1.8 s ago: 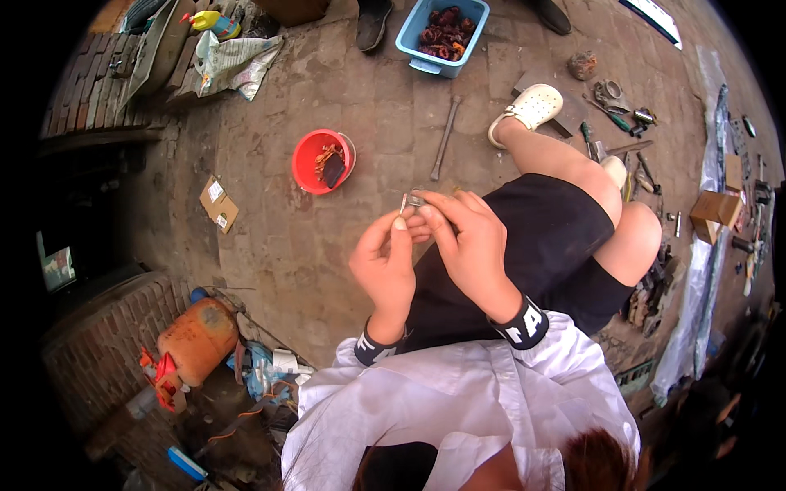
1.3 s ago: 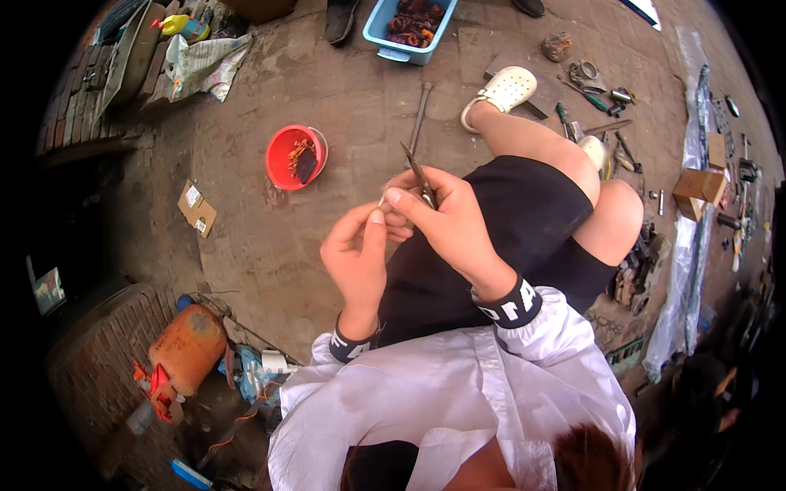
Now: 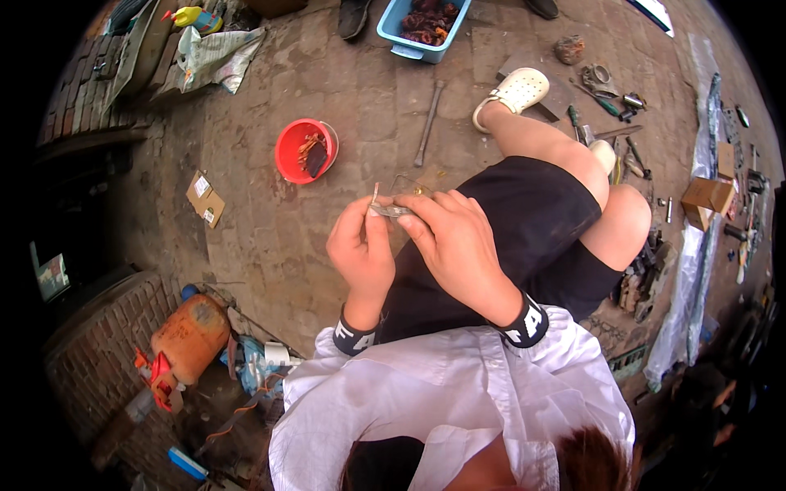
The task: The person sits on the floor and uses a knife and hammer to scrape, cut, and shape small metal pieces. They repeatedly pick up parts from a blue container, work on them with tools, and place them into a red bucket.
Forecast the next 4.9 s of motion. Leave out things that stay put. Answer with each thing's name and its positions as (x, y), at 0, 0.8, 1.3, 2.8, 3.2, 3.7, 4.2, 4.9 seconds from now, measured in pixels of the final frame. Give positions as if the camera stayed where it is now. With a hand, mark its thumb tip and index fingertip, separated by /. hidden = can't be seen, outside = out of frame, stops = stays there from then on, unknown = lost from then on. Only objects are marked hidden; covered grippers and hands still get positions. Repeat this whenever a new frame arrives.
silver utility knife: (395, 211) (393, 201) (391, 197) (398, 189) (402, 208) (390, 208) (376, 207) (369, 209)
short thin copper wire piece: (375, 198) (373, 193) (369, 191) (404, 216) (381, 197) (366, 204) (350, 206) (347, 218)
left hand: (375, 209)/(383, 203) (375, 209)/(382, 205) (371, 205)/(378, 201) (389, 219)/(399, 214) (379, 212)/(388, 209) (364, 215)/(377, 216) (347, 220)/(356, 216) (346, 227)/(357, 223)
right hand: (407, 217)/(410, 201) (402, 214)/(407, 196) (398, 208)/(406, 193) (407, 200)/(418, 195) (415, 214)/(425, 203) (407, 204)/(417, 204) (402, 207)/(409, 208) (397, 206)/(399, 204)

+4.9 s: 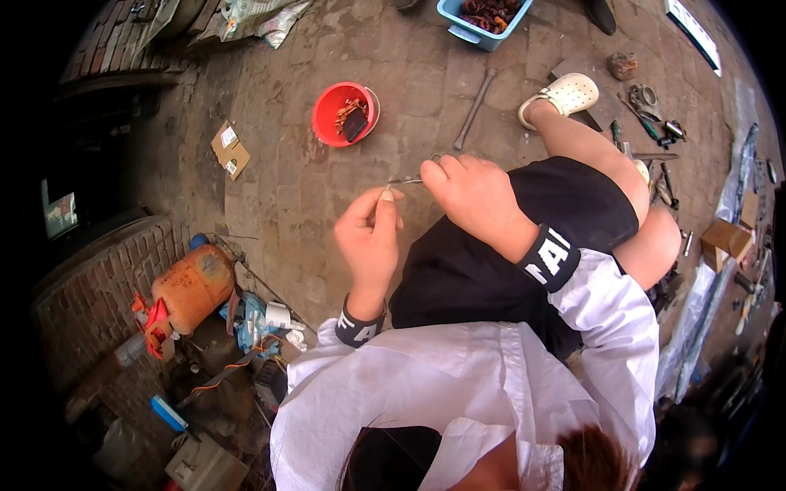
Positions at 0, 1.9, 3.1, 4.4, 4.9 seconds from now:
silver utility knife: (413, 180) (450, 199) (507, 287) (485, 293) (477, 294)
short thin copper wire piece: (389, 185) (406, 193) (436, 196) stops
left hand: (387, 194)/(399, 192) (403, 206)/(417, 190) (433, 210)/(442, 195) (430, 211)/(437, 201) (428, 214)/(435, 203)
right hand: (442, 182)/(446, 181) (455, 212)/(459, 208) (476, 242)/(486, 224) (457, 242)/(479, 241) (451, 245)/(472, 245)

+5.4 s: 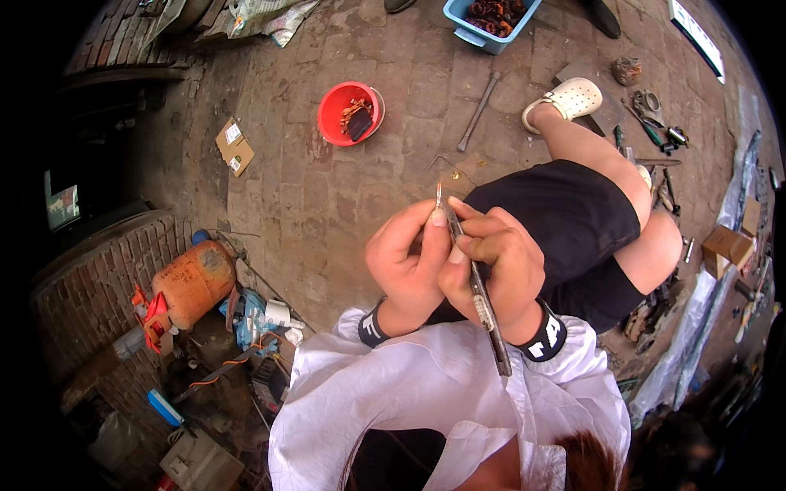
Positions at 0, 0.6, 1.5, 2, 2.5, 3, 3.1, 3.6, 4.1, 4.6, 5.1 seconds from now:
silver utility knife: (479, 290) (554, 241) (531, 241) (559, 247) (557, 221) (530, 239) (527, 236) (525, 219) (504, 204) (504, 202) (496, 204)
short thin copper wire piece: (438, 196) (452, 192) (468, 197) (465, 194) (461, 195) (470, 200) (471, 201) (465, 197) (446, 189) (441, 187) (435, 185)
left hand: (437, 213)/(443, 201) (449, 209)/(465, 201) (469, 206)/(474, 193) (463, 211)/(474, 201) (454, 208)/(464, 205) (461, 218)/(470, 210) (461, 221)/(468, 210) (456, 211)/(460, 203) (438, 202)/(450, 201) (434, 201)/(447, 201) (427, 200)/(439, 199)
right hand: (452, 241)/(474, 244) (515, 194)/(514, 166) (495, 200)/(486, 203) (554, 217)/(539, 178) (540, 215)/(527, 153) (544, 222)/(528, 213) (529, 221)/(522, 219) (522, 197)/(521, 209) (496, 181)/(495, 194) (494, 181)/(497, 197) (485, 181)/(484, 198)

